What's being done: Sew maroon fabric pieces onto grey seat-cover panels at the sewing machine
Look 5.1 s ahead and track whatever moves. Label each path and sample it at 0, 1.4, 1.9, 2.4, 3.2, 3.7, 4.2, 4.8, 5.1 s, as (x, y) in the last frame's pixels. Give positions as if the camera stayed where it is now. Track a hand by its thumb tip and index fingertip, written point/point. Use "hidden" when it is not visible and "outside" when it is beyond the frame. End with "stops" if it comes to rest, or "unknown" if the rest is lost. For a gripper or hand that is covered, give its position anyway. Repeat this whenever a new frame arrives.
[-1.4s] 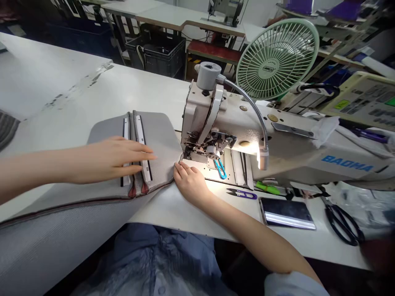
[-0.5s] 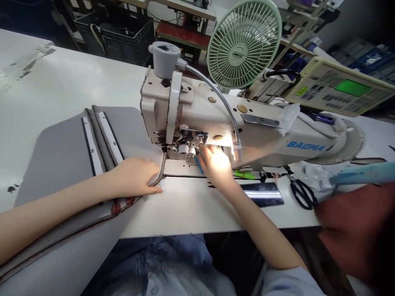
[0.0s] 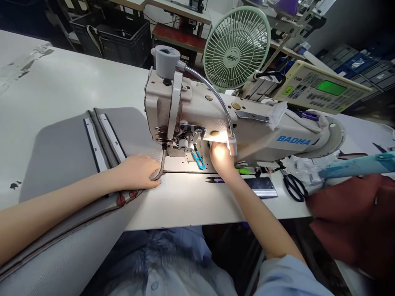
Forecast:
grey seat-cover panel with maroon piece sewn on: (86, 177) (93, 175) (95, 175) (93, 177) (94, 177) (93, 178) (96, 169) (92, 163) (90, 162)
white plastic strip with black edge: hidden (159, 228) (160, 226) (160, 225) (162, 223) (161, 221) (163, 214) (163, 214) (156, 214)
left hand: (160, 181)/(149, 176) (157, 170)/(152, 176) (159, 171)/(156, 176) (159, 171)/(154, 177) (160, 169)/(156, 174) (162, 168)/(161, 171) (162, 162)/(159, 165) (155, 170)/(161, 172) (160, 165)/(162, 166)
right hand: (216, 147)/(215, 147) (162, 184)/(157, 177) (162, 184)/(157, 178) (163, 183)/(158, 176) (164, 180)/(159, 174) (164, 182)/(159, 175) (167, 178)/(162, 173) (157, 200)/(154, 187) (154, 198)/(156, 177)

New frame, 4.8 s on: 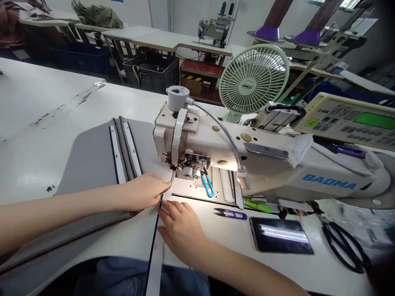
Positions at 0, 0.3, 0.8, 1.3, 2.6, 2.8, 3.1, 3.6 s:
grey seat-cover panel with maroon piece sewn on: (104, 179) (102, 178) (104, 174) (109, 172) (115, 158) (115, 153) (115, 150) (119, 143)
white plastic strip with black edge: (157, 247) (151, 244) (153, 234) (157, 227) (161, 211) (161, 208) hidden hidden
left hand: (158, 193)/(164, 195) (164, 188)/(167, 189) (169, 179)/(168, 183) (154, 198)/(165, 192) (161, 193)/(170, 180) (162, 192)/(170, 180) (167, 189)/(168, 188) (166, 186)/(163, 189)
right hand: (154, 227)/(155, 211) (153, 223)/(159, 200) (158, 208)/(163, 194) (156, 218)/(163, 200) (163, 204)/(163, 195) (162, 205)/(164, 196) (160, 210)/(163, 199) (168, 198)/(167, 200)

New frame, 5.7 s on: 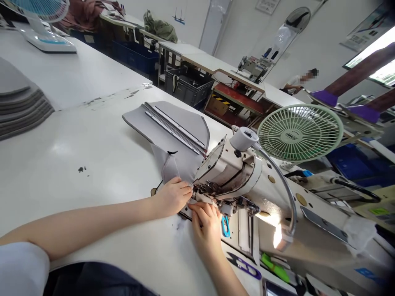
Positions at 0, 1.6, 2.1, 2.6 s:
grey seat-cover panel with maroon piece sewn on: (172, 140) (84, 171) (47, 254) (83, 235)
left hand: (187, 195)/(190, 196) (26, 123)/(57, 109) (64, 208)/(96, 192) (139, 152)/(147, 139)
right hand: (198, 211)/(189, 208) (140, 197)/(147, 204) unknown

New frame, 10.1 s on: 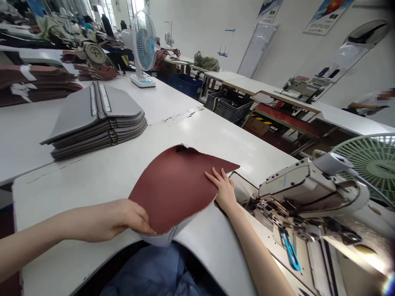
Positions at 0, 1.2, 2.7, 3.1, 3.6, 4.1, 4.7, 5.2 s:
maroon fabric piece: (176, 187) (173, 246) (206, 273) (209, 276) (211, 277) (211, 272) (212, 274) (214, 278)
grey seat-cover panel with two white strips: (96, 105) (132, 158) (200, 191) (204, 193) (206, 193) (206, 194) (209, 191) (211, 189)
right hand: (213, 184)/(206, 173) (209, 203)/(206, 188) (229, 249)/(223, 228) (236, 253)/(228, 232) (236, 256)/(229, 232) (236, 255)/(229, 233) (239, 256)/(234, 238) (243, 267)/(236, 233)

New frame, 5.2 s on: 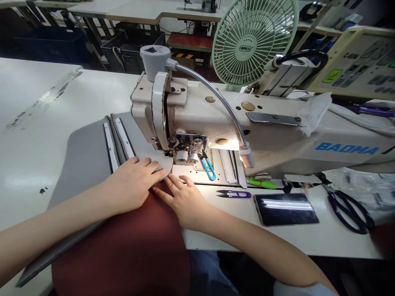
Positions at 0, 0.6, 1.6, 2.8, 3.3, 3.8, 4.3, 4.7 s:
maroon fabric piece: (127, 251) (126, 242) (117, 250) (117, 222) (122, 218) (124, 218) (123, 211) (126, 207)
grey seat-cover panel with two white strips: (106, 169) (109, 161) (106, 154) (100, 151) (102, 148) (103, 148) (102, 147) (101, 143)
left hand: (148, 181)/(163, 174) (159, 167)/(167, 167) (126, 193)/(147, 171) (161, 174)/(166, 164) (155, 179)/(168, 165) (156, 177)/(166, 165) (157, 173)/(169, 162) (160, 169)/(169, 159)
right hand: (171, 208)/(156, 188) (168, 191)/(159, 177) (164, 202)/(156, 183) (145, 241)/(132, 215) (148, 231)/(138, 210) (148, 229)/(136, 209) (148, 223)/(134, 204) (149, 215)/(139, 198)

